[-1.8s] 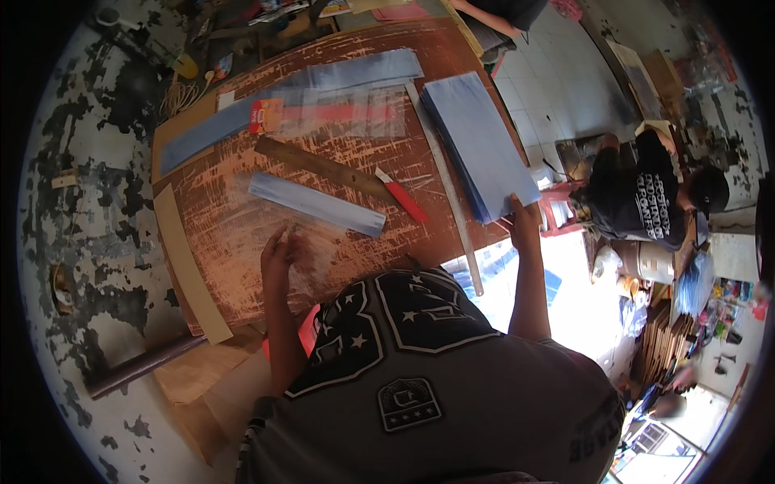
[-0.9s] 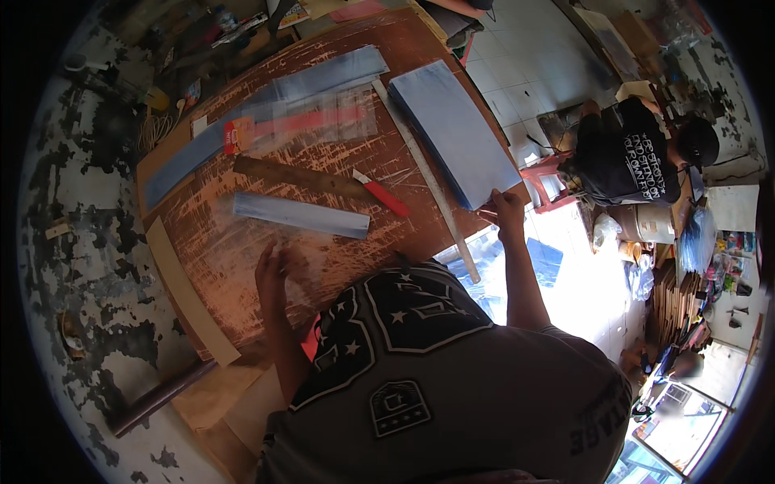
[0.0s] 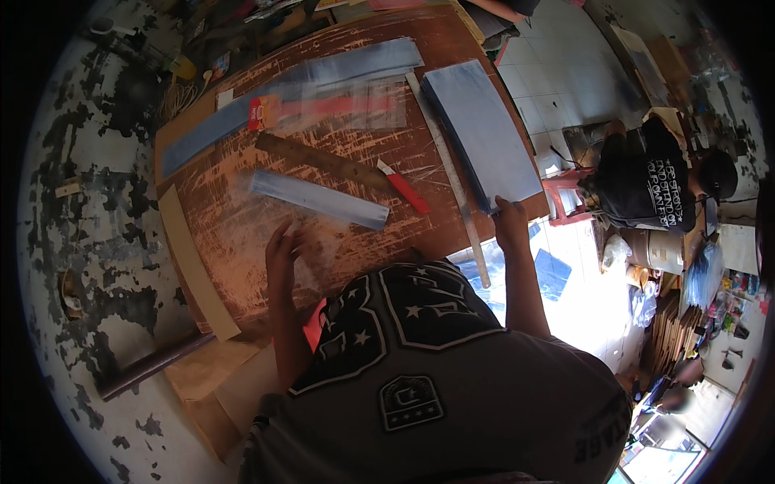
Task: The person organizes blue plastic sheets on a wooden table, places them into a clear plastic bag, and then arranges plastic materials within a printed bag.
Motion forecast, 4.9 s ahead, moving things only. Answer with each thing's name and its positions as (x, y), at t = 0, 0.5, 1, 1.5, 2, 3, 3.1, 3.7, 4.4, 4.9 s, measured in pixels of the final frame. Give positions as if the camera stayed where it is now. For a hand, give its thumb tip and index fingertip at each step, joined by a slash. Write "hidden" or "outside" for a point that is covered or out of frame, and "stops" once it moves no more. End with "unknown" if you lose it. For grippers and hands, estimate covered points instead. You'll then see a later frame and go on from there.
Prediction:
narrow stack of blue plastic strips: (320, 198) (320, 198) (320, 198) (320, 198) (312, 194) (295, 186) (295, 190) (301, 228) (283, 214) (280, 235)
crumpled clear plastic film: (308, 248) (308, 248) (308, 248) (308, 248) (312, 253) (271, 266) (269, 267) (244, 303) (271, 272) (291, 235)
left hand: (289, 233)/(289, 220) (297, 247)/(292, 230) (307, 250)/(297, 236) (337, 244)/(294, 224) (321, 233)/(295, 218) (252, 271)/(258, 246) (248, 270)/(256, 244) (211, 311)/(214, 283) (287, 248)/(278, 229) (286, 238)/(286, 227)
right hand: (493, 206)/(495, 195) (525, 192)/(548, 175) (500, 175)/(512, 156) (361, 218)/(359, 193) (358, 219)/(363, 188) (330, 208)/(325, 197) (330, 211)/(324, 202) (331, 246)/(320, 239) (324, 236)/(309, 222) (321, 257)/(312, 248)

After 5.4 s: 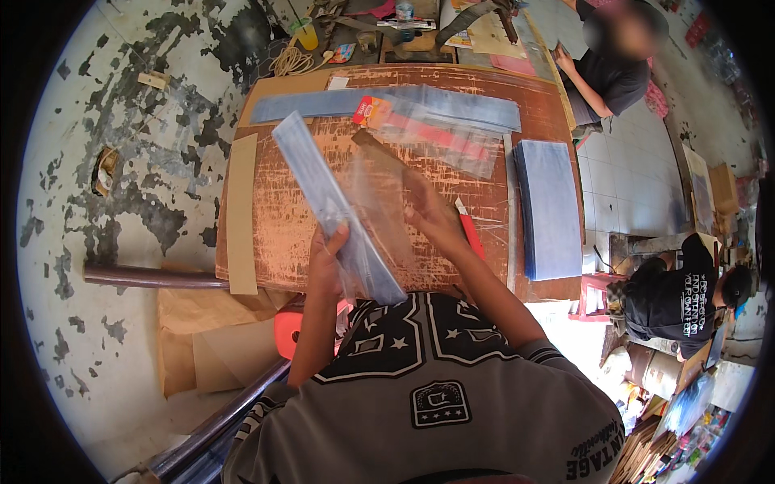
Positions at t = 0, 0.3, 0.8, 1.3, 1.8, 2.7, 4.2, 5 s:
narrow stack of blue plastic strips: (335, 209) (352, 202) (374, 192) (376, 199) (384, 221) (388, 244) (425, 259) (443, 260)
crumpled clear plastic film: (379, 218) (386, 219) (396, 207) (402, 207) (412, 213) (413, 237) (461, 255) (478, 253)
red plastic stool: (291, 333) (291, 333) (291, 333) (291, 333) (291, 333) (305, 333) (333, 324) (360, 322)
left hand: (345, 224)/(343, 209) (363, 216)/(360, 202) (376, 214)/(364, 189) (381, 238)/(373, 212) (272, 294)/(284, 293) (321, 319)/(313, 329) (339, 311)/(342, 324) (361, 308)/(366, 323)
right hand: (404, 212)/(410, 179) (391, 250)/(380, 217) (384, 251)/(388, 214) (401, 236)/(401, 207) (405, 243)/(409, 219) (410, 264)/(419, 251) (455, 284)/(464, 259) (473, 288)/(478, 265)

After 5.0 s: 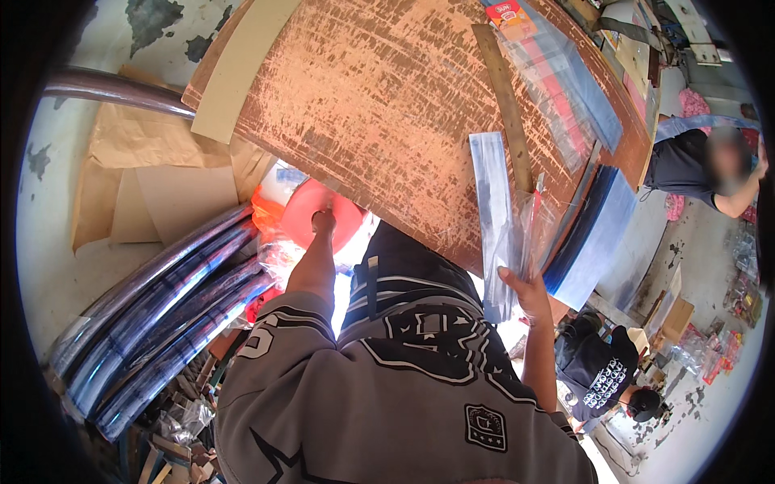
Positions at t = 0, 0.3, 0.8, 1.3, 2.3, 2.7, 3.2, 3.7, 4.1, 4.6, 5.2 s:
narrow stack of blue plastic strips: (496, 226) (494, 227) (501, 222) (502, 215) (521, 220) (524, 205) (493, 143) (453, 108) (443, 103) (442, 104) (445, 131)
crumpled clear plastic film: (526, 238) (526, 239) (529, 233) (534, 227) (539, 237) (540, 221) (514, 164) (474, 130) (465, 132) (465, 132) (468, 163)
red plastic stool: (322, 215) (327, 220) (326, 219) (321, 218) (306, 219) hidden hidden hidden hidden hidden hidden
left hand: (331, 200)/(326, 217) (339, 202)/(331, 221) (329, 208)/(332, 217) (324, 206)/(326, 211) (246, 179)/(255, 178) (233, 114)/(241, 115) (268, 30)/(264, 12) (280, 28)/outside (274, 24)/outside (276, 21)/outside (279, 12)/outside
right hand: (502, 271)/(511, 246) (500, 271)/(510, 247) (507, 267)/(518, 241) (508, 261)/(519, 231) (520, 263)/(532, 232) (523, 247)/(535, 217) (491, 179)/(506, 164) (454, 140)/(468, 128) (443, 134)/(459, 125) (436, 136)/(451, 119) (433, 172)/(456, 150)

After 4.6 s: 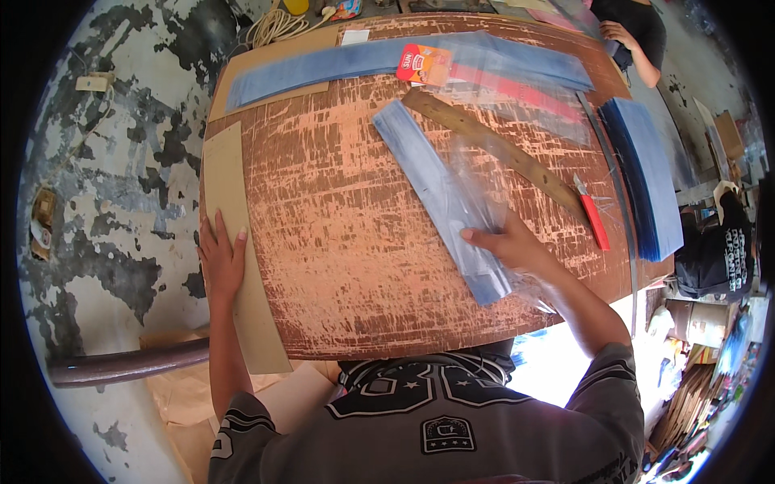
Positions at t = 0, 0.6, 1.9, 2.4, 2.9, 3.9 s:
narrow stack of blue plastic strips: (443, 200) (472, 230) (316, 219) (348, 206) (362, 220) (365, 250)
crumpled clear plastic film: (484, 206) (515, 240) (395, 237) (411, 222) (421, 241) (423, 264)
left hand: (240, 234)/(216, 212) (234, 227)/(201, 208) (333, 280)/(330, 225) (339, 274)/(347, 204) (376, 298)/(372, 207) (399, 340)/(353, 250)
right hand: (465, 234)/(462, 204) (494, 278)/(494, 234) (376, 291)/(395, 201) (383, 278)/(402, 205) (392, 290)/(415, 204) (395, 304)/(410, 219)

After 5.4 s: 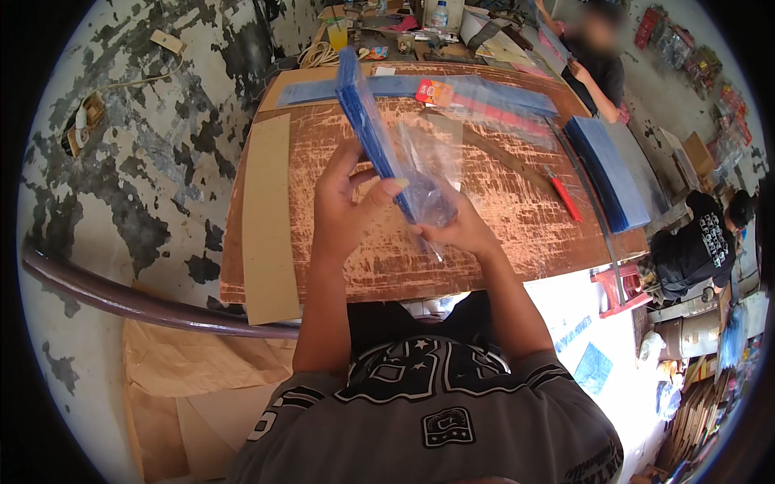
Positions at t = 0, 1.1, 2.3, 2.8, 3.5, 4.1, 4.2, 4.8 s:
narrow stack of blue plastic strips: (381, 151) (321, 224) (362, 236) (363, 231) (411, 148) (478, 145) (479, 145) (490, 146)
crumpled clear plastic film: (429, 181) (412, 179) (543, 349) hidden hidden hidden hidden hidden
left hand: (396, 179)/(380, 131) (324, 229)/(300, 194) (304, 199)/(318, 191) (316, 203)/(319, 191) (444, 191)/(420, 136) (473, 207)/(458, 131) (476, 201)/(456, 122) (479, 196)/(465, 118)
right hand: (416, 234)/(417, 172) (444, 197)/(423, 163) (554, 359)/(561, 348) (535, 333)/(525, 322) (441, 199)/(448, 128) (482, 167)/(502, 63) (480, 168)/(498, 64) (494, 162)/(495, 71)

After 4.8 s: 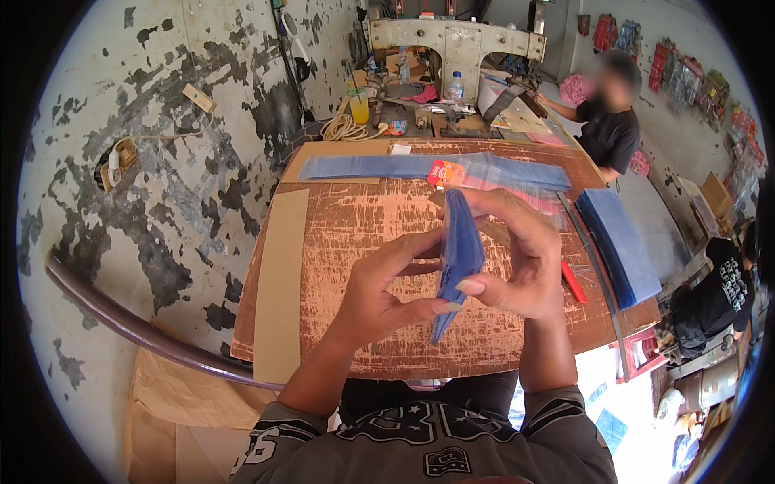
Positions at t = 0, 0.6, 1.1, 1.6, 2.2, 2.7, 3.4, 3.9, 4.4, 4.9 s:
narrow stack of blue plastic strips: (458, 264) (440, 252) (442, 260) (450, 266) (443, 272) (404, 259) (355, 258) (403, 290) (413, 313) (395, 299)
left hand: (450, 306)/(443, 229) (411, 257)/(418, 248) (395, 246)/(414, 242) (419, 256)/(423, 250) (436, 309)/(424, 280) (411, 286)/(408, 273) (364, 285)/(359, 263) (368, 277)/(386, 267) (387, 275)/(405, 271) (374, 281)/(382, 269)
right hand: (454, 285)/(461, 193) (485, 229)/(469, 201) (498, 196)/(478, 190) (497, 199)/(485, 200) (487, 230)/(486, 210) (430, 286)/(455, 237) (411, 309)/(420, 297) (419, 301)/(409, 302) (431, 274)/(416, 282) (492, 307)/(487, 304)

